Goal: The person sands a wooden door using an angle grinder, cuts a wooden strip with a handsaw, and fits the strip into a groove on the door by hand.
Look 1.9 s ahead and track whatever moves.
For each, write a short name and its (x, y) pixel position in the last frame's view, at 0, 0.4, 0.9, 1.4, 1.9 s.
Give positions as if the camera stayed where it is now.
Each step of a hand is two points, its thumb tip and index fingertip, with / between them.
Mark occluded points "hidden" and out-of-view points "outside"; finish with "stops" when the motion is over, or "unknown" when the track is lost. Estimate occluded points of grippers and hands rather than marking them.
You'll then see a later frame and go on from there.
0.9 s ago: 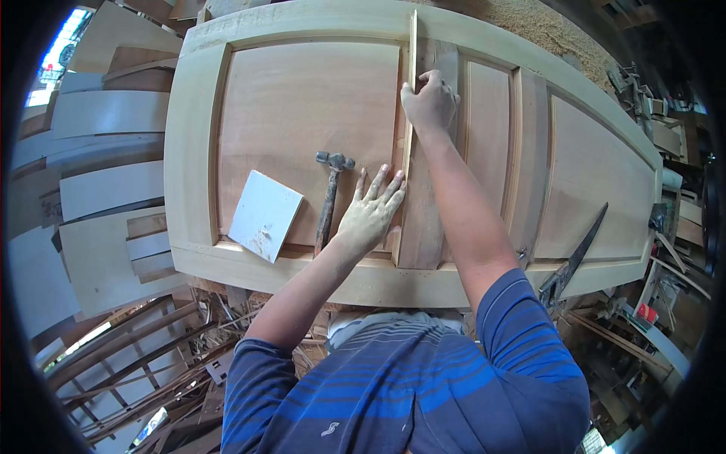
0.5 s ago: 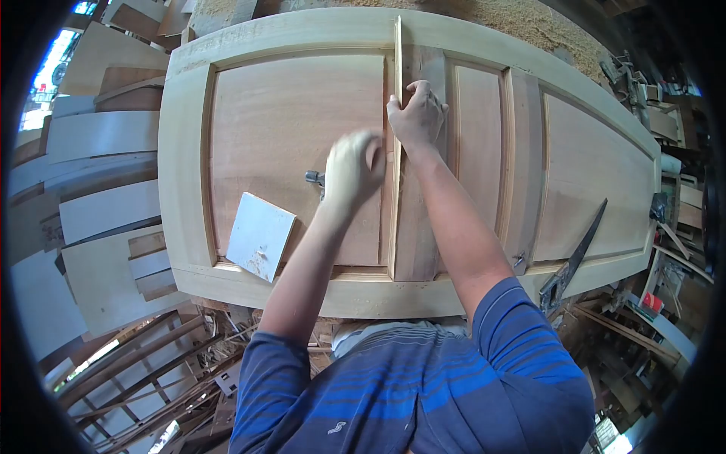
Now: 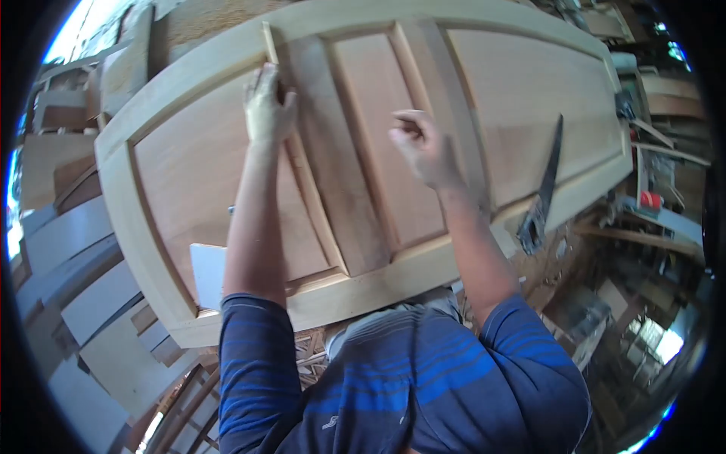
thin wooden strip: (297, 153) (294, 158) (302, 168) (305, 165) (299, 151)
right hand: (393, 134)/(397, 116) (483, 222)/(484, 221) (475, 231)/(477, 229) (477, 223)/(479, 219) (347, 70)/(345, 67)

